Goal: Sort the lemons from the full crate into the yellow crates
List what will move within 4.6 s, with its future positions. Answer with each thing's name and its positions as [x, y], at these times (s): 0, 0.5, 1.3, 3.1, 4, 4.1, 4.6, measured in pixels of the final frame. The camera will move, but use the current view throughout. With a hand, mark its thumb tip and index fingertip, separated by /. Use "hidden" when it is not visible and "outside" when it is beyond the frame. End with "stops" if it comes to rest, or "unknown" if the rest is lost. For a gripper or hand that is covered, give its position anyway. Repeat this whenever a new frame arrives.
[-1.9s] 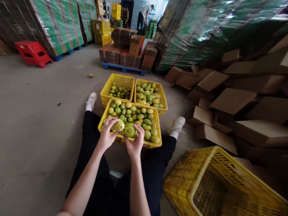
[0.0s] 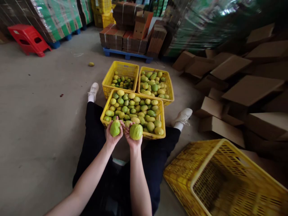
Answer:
small yellow-green lemon: [115, 128] [115, 126] [114, 134] hidden hidden hidden hidden
large light green lemon: [136, 131] [137, 131] [137, 137] [144, 156] [158, 96] [159, 92] [159, 92]
left hand: [115, 121]/[117, 115] [111, 119]/[115, 115] [112, 121]/[114, 125] [116, 119]/[116, 122] [114, 121]/[115, 123] stops
right hand: [137, 124]/[134, 123] [142, 124]/[135, 122] [141, 128]/[136, 129] [148, 150]/[143, 147] [158, 96]/[160, 95] [154, 106]/[155, 104] [154, 111]/[156, 105]

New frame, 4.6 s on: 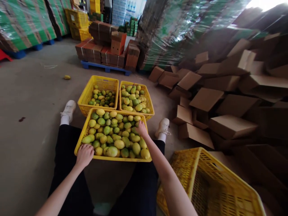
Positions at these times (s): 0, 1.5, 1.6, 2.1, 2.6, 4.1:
small yellow lemon: hidden [84, 160] [86, 160] [87, 166] [89, 162] [96, 178]
left hand: [92, 149]/[94, 151] [84, 155]/[87, 151] [84, 155]/[87, 151] [86, 160]/[88, 157] [86, 158]/[91, 153] [96, 189]/[96, 165]
right hand: [136, 128]/[138, 121] [132, 132]/[134, 128] [132, 131]/[134, 128] [132, 131]/[133, 128] [134, 130]/[133, 129] [115, 172]/[127, 151]

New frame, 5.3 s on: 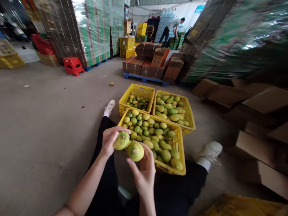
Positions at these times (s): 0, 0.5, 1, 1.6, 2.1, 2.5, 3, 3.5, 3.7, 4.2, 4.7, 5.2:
small yellow lemon: [135, 151] [139, 155] [142, 160] [148, 157] [147, 156] [145, 155] [136, 149] [127, 143] [120, 144] [126, 145] [131, 144] [135, 149]
large green lemon: [121, 140] [125, 147] [129, 150] [128, 145] [129, 142] [127, 144] [132, 151] [132, 162] [140, 159] [140, 153] [146, 155] [149, 157]
left hand: [117, 129]/[127, 131] [122, 141]/[133, 141] [127, 144]/[136, 142] [125, 136]/[135, 135] [124, 137]/[131, 135] [124, 137]/[133, 137] [127, 140]/[136, 139] [125, 135]/[128, 138] [118, 132]/[123, 140] [122, 134]/[130, 138] [128, 139]/[136, 140] [138, 161]/[137, 145]
right hand: [130, 158]/[139, 144] [130, 159]/[143, 147] [131, 164]/[145, 152] [154, 151]/[149, 151] [155, 148]/[141, 150] [153, 148]/[144, 148] [122, 155]/[139, 139] [121, 166]/[133, 148] [130, 161]/[140, 147] [134, 157]/[146, 143] [150, 151]/[143, 147] [140, 162]/[150, 149]

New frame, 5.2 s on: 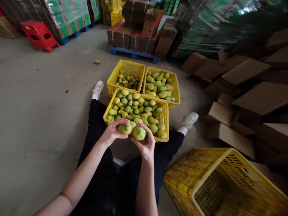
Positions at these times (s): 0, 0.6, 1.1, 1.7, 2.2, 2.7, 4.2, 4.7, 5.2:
small yellow lemon: [125, 128] [120, 132] [119, 120] [121, 123] hidden hidden hidden hidden hidden
large green lemon: [139, 133] [146, 138] [153, 156] [151, 154] [172, 115] [174, 88] stops
large yellow lemon: hidden hidden hidden hidden hidden hidden [146, 117] [118, 149] [99, 143]
left hand: [128, 138]/[127, 124] [120, 128]/[126, 127] [120, 112]/[124, 115] [121, 121]/[120, 123] [120, 122]/[121, 123] [120, 123]/[120, 124] [114, 128]/[117, 130] [124, 137]/[124, 145] [103, 135]/[103, 136]
right hand: [131, 138]/[140, 126] [152, 134]/[145, 127] [157, 150]/[152, 146] [153, 147]/[151, 145] [170, 112]/[174, 111] [170, 98]/[171, 99] [145, 116]/[147, 121] [135, 123]/[135, 126] [131, 121]/[133, 121]

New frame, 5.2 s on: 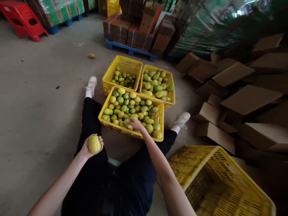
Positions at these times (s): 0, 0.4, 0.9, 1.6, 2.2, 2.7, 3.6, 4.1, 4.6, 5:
large yellow lemon: [94, 144] [98, 141] [97, 141] [105, 134] [118, 130] [102, 137] [96, 134] [110, 128] [116, 133] [113, 133]
pale green lemon: [128, 124] hidden hidden [140, 123] [134, 134] [147, 119] hidden hidden hidden hidden
slender green lemon: hidden hidden hidden hidden hidden hidden hidden [145, 126] [131, 134] [129, 135]
left hand: [98, 136]/[98, 137] [98, 137]/[102, 133] [100, 133]/[102, 135] [105, 126]/[110, 127] [116, 116]/[124, 122] [101, 129]/[106, 129] [96, 128]/[100, 127] [107, 119]/[111, 120] [110, 120]/[120, 127] [110, 120]/[117, 125]
right hand: [127, 121]/[129, 121] [136, 116]/[134, 117] [117, 121]/[119, 120] [147, 119]/[140, 117] [144, 128]/[136, 124] [148, 118]/[147, 119] [126, 114]/[128, 114] [146, 126]/[145, 122] [128, 140]/[132, 126] [128, 139]/[130, 128]

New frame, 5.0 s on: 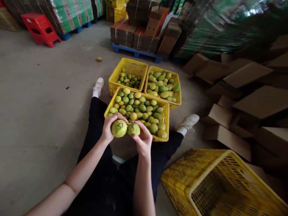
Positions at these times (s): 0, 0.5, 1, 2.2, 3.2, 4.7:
large yellow lemon: [119, 128] [116, 127] [114, 130] [132, 129] [131, 132] [140, 129]
slender green lemon: [134, 130] [137, 130] [137, 131] [113, 124] [114, 125] [125, 123]
left hand: [116, 116]/[122, 120] [114, 121]/[121, 119] [115, 119]/[117, 123] [113, 112]/[117, 121] [114, 114]/[119, 121] [124, 125]/[124, 113]
right hand: [133, 133]/[135, 123] [141, 122]/[136, 125] [140, 125]/[139, 124] [125, 134]/[134, 122] [124, 137]/[135, 126] [137, 136]/[146, 128]

